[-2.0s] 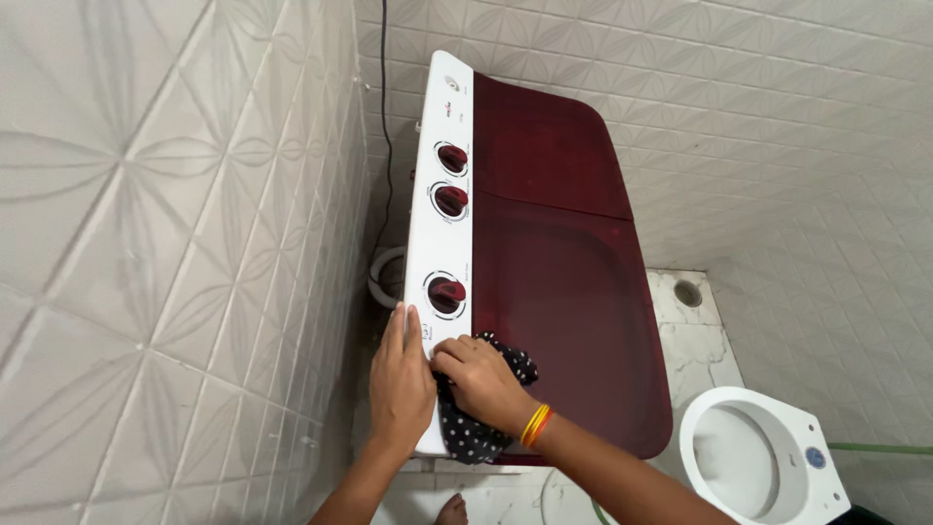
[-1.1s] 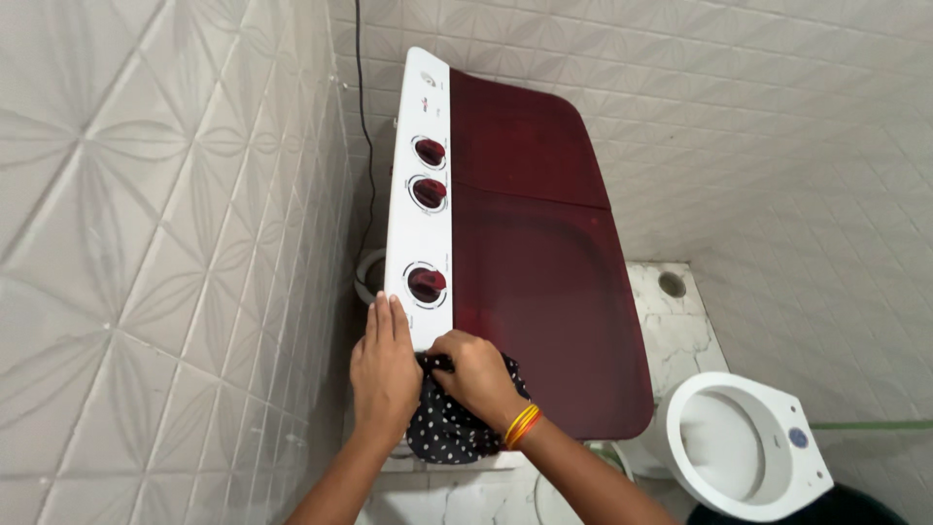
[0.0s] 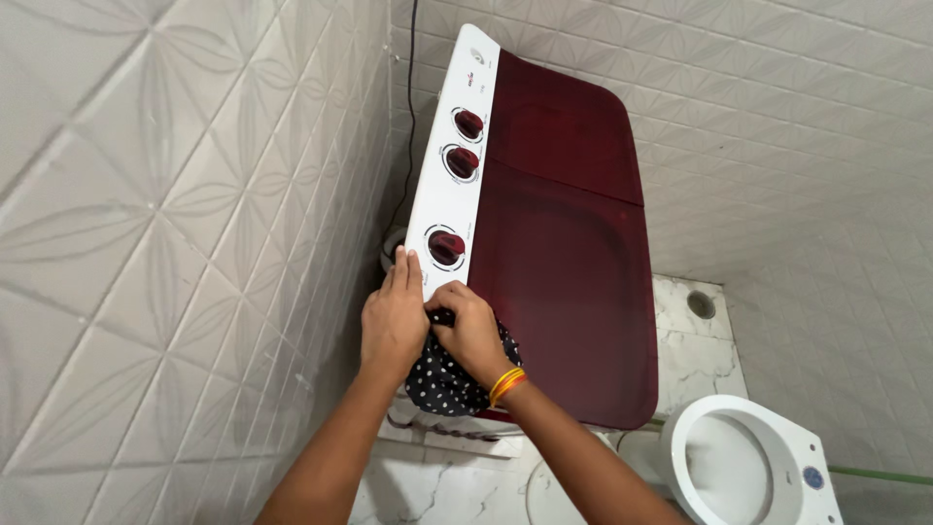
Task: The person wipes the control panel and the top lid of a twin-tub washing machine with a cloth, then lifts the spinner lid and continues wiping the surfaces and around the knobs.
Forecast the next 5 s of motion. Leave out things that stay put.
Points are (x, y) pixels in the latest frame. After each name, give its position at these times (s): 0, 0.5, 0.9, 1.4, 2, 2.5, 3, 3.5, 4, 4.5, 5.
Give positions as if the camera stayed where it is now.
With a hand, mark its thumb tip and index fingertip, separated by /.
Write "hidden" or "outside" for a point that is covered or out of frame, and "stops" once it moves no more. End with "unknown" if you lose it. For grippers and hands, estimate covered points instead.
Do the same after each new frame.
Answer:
black polka-dot cloth: (452, 367) (446, 377) (448, 378) (452, 371) (507, 299) (503, 309) stops
right hand: (430, 323)/(430, 305) (440, 319)/(449, 307) (440, 323)/(436, 308) (444, 317)/(442, 299) (505, 263)/(505, 249) (483, 275)/(471, 255) stops

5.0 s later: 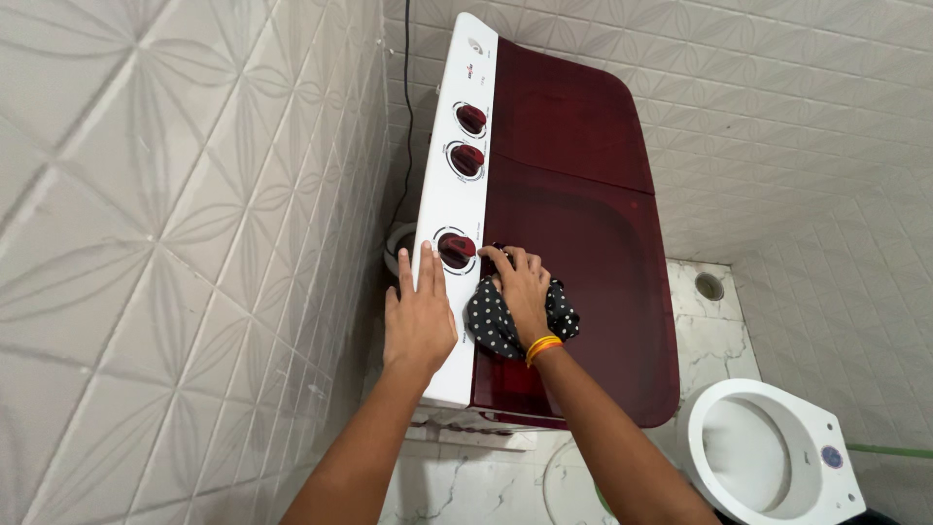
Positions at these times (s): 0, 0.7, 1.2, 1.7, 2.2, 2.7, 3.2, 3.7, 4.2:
black polka-dot cloth: (516, 306) (520, 305) (529, 275) (525, 349) (564, 286) (490, 347) (564, 300) (601, 332) (493, 333)
left hand: (438, 304)/(430, 254) (440, 307)/(430, 256) (439, 304)/(429, 253) (440, 303)/(430, 253) (439, 300)/(430, 250) (443, 283)/(428, 245) (449, 286)/(431, 244) (446, 289)/(429, 244) (443, 293)/(434, 246)
right hand: (498, 277)/(484, 251) (497, 282)/(506, 256) (499, 259)/(501, 225) (494, 343)/(492, 310) (610, 250)/(605, 227) (483, 373)/(468, 319) (536, 298)/(565, 262) (575, 336)/(609, 296) (470, 345)/(500, 297)

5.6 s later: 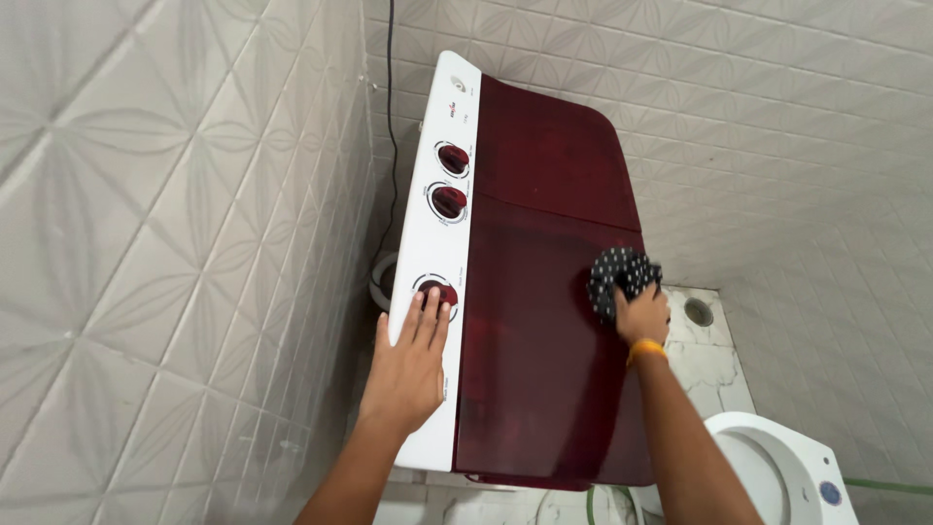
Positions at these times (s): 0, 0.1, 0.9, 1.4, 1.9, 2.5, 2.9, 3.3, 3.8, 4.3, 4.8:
black polka-dot cloth: (622, 283) (624, 312) (557, 350) (538, 289) (495, 250) (579, 310) (506, 365) (517, 310) (512, 335) (528, 316) (502, 345)
left hand: (433, 359)/(441, 304) (435, 356)/(442, 302) (439, 355)/(446, 301) (441, 359)/(446, 303) (437, 366)/(445, 308) (438, 362)/(446, 308) (437, 365)/(444, 311) (438, 370)/(442, 316) (441, 364)/(443, 311) (437, 370)/(441, 315) (436, 381)/(442, 321)
right hand: (614, 291)/(654, 284) (615, 319)/(660, 310) (617, 321)/(635, 285) (511, 280)/(527, 243) (477, 226)/(490, 203) (558, 321)/(587, 295) (473, 389)/(497, 345) (487, 325)/(500, 288) (488, 365)/(479, 330) (493, 339)/(504, 311) (452, 358)/(464, 322)

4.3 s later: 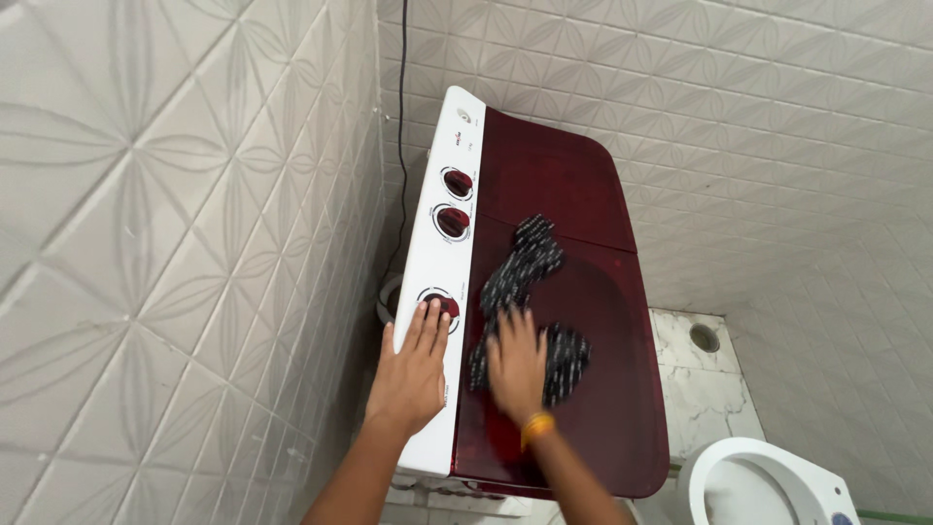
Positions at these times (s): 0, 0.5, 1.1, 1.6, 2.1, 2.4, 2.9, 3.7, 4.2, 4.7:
black polka-dot cloth: (525, 318) (500, 345) (585, 257) (617, 353) (543, 385) (535, 353) (534, 361) (497, 263) (599, 239) (631, 317)
right hand: (492, 340)/(502, 314) (452, 357)/(464, 323) (549, 253)/(569, 231) (575, 339)/(603, 326) (534, 371)/(530, 347) (482, 352)/(499, 320) (486, 373)/(502, 341) (466, 270)/(469, 242) (549, 227)/(577, 210) (618, 304)/(645, 319)

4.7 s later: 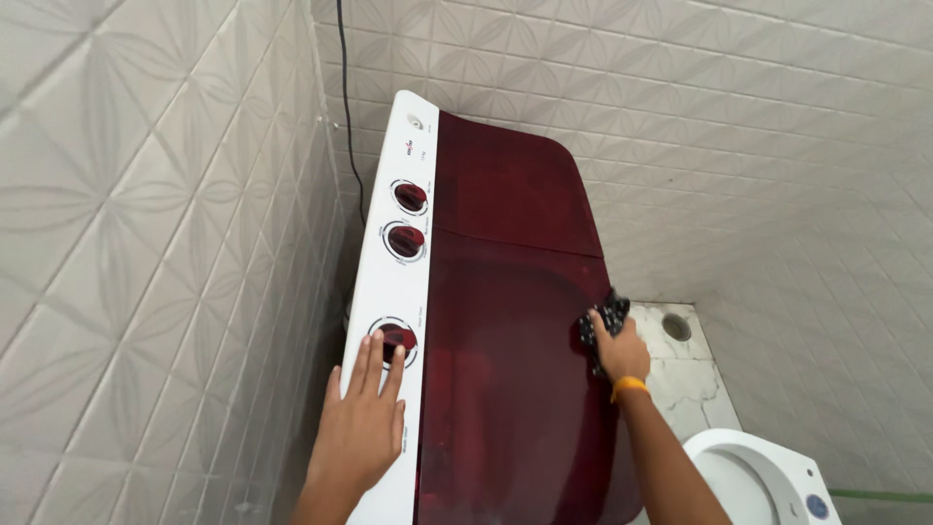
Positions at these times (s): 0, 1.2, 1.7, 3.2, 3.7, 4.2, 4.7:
black polka-dot cloth: (605, 327) (471, 444) (593, 411) (571, 425) (490, 381) (500, 367) (505, 272)
left hand: (400, 401)/(400, 342) (418, 392)/(405, 341) (424, 397)/(407, 344) (434, 396)/(408, 336) (426, 386)/(406, 326) (478, 353)/(470, 316) (484, 258)/(473, 230)
right hand: (591, 315)/(620, 326) (396, 455)/(423, 398) (516, 380)/(563, 368) (533, 483)/(548, 449) (531, 365)/(534, 341) (482, 365)/(483, 331) (493, 264)/(491, 237)

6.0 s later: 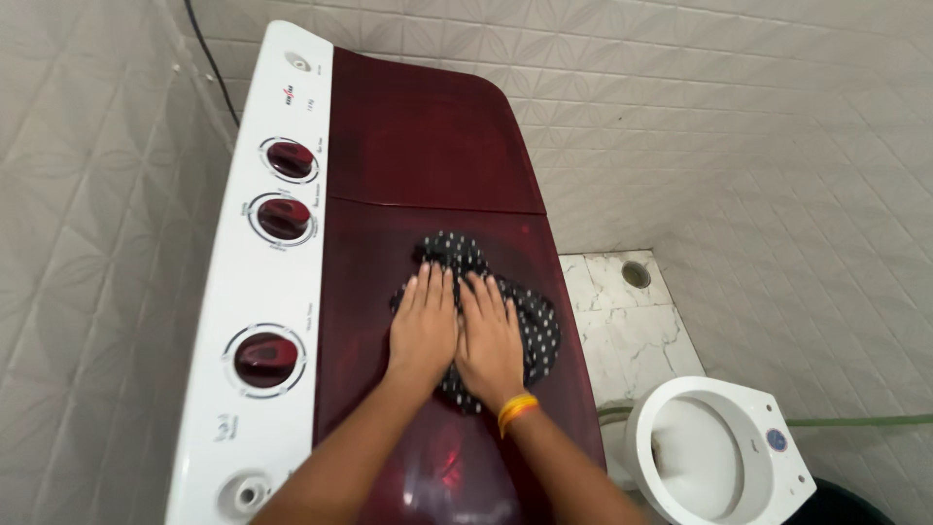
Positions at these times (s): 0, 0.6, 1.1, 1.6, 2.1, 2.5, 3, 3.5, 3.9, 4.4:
black polka-dot cloth: (478, 316) (490, 215) (492, 325) (436, 415) (391, 380) (387, 274) (385, 232) (405, 247) (423, 325) (420, 369)
left hand: (455, 310)/(444, 270) (472, 210)/(457, 174) (469, 329)/(460, 288) (381, 368)/(372, 356) (392, 352)/(371, 314) (383, 248)/(363, 221) (385, 210)/(367, 190) (410, 225)/(399, 213) (430, 306)/(420, 283) (424, 344)/(410, 314)
right hand: (460, 318)/(462, 279) (475, 214)/(476, 187) (477, 340)/(481, 308) (448, 349)/(449, 337) (396, 390)/(389, 341) (391, 277)/(384, 238) (392, 231)/(384, 201) (413, 250)/(415, 221) (431, 335)/(434, 299) (424, 375)/(427, 330)

